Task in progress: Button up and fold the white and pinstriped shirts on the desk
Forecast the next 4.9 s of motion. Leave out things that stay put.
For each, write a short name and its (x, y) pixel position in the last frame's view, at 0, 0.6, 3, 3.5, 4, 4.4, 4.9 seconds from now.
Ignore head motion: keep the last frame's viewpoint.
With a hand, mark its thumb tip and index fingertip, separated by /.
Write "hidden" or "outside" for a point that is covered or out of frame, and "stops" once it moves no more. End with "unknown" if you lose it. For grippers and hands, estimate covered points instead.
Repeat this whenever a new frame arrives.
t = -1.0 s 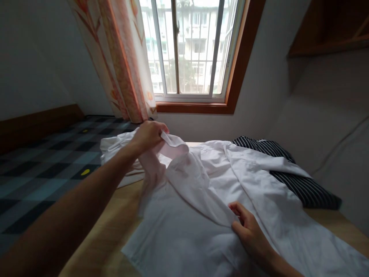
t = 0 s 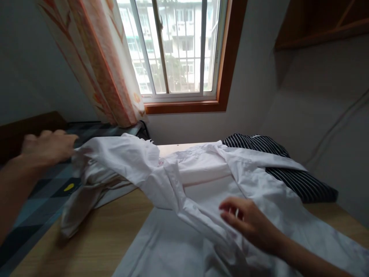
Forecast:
white button-up shirt: (216, 206) (211, 201) (208, 213) (207, 204) (207, 200) (207, 201) (208, 197)
left hand: (93, 132)/(84, 137) (168, 157)/(167, 155) unknown
right hand: (221, 207)/(220, 209) (221, 149)/(220, 147) outside (214, 180)/(213, 171) (211, 184)/(211, 179) (229, 149)/(232, 146) (228, 146)/(227, 142)

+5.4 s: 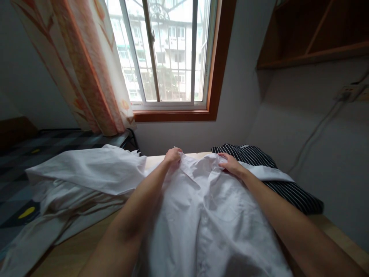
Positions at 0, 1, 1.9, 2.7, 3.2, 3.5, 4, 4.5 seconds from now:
white button-up shirt: (204, 217) (205, 219) (204, 217) (206, 211) (203, 220) (205, 224) (202, 240) (199, 227)
left hand: (180, 158)/(181, 151) (170, 157)/(169, 153) (168, 161)/(170, 157) (179, 143)/(176, 141) (193, 217)/(196, 208) outside outside outside
right hand: (219, 163)/(217, 153) (233, 154)/(233, 148) (235, 157)/(234, 154) (215, 141)/(218, 137) (218, 203)/(213, 192) outside outside unknown

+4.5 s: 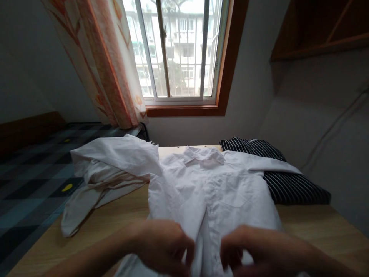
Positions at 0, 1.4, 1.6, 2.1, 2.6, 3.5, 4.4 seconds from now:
left hand: (178, 274)/(183, 267) (195, 158)/(198, 155) (196, 156)/(199, 155) (198, 152)/(198, 154) (197, 152)/(199, 152) (199, 152)/(199, 151) (198, 154)/(205, 154)

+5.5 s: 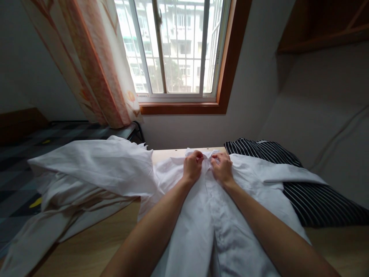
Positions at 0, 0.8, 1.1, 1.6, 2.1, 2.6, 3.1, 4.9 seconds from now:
left hand: (202, 158)/(204, 158) (202, 158)/(204, 161) (204, 159)/(206, 163) (202, 158)/(203, 160) (205, 159)/(202, 159) (202, 160)/(202, 160) (199, 161)/(195, 153) (214, 162)/(208, 159)

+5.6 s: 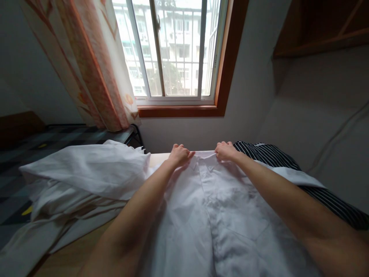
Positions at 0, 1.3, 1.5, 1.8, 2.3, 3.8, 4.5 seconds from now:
white button-up shirt: (210, 214) (211, 227) (211, 230) (211, 229) (212, 231) (216, 225) (214, 226)
left hand: (195, 153)/(189, 161) (196, 172)/(194, 170) (198, 185)/(196, 176) (193, 185)/(194, 176) (195, 185)/(196, 178) (203, 175)/(204, 178) (203, 175)/(205, 178)
right hand: (219, 156)/(216, 158) (204, 199)/(206, 184) (200, 187)/(207, 183) (199, 180)/(203, 176) unknown

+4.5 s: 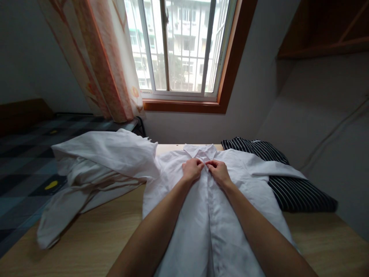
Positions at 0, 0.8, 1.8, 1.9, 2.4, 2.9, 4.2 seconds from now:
white button-up shirt: (209, 205) (209, 205) (209, 207) (210, 209) (210, 216) (211, 214) (214, 211)
left hand: (203, 164)/(204, 167) (202, 163)/(203, 166) (208, 172)/(204, 160) (206, 170)/(204, 160) (195, 182)/(198, 183) (203, 191)/(203, 187) (205, 185)/(206, 189)
right hand: (207, 165)/(204, 164) (206, 164)/(205, 165) (212, 181)/(212, 169) (215, 188)/(214, 175) (206, 190)/(209, 183) (214, 184)/(213, 188) (212, 187)/(209, 185)

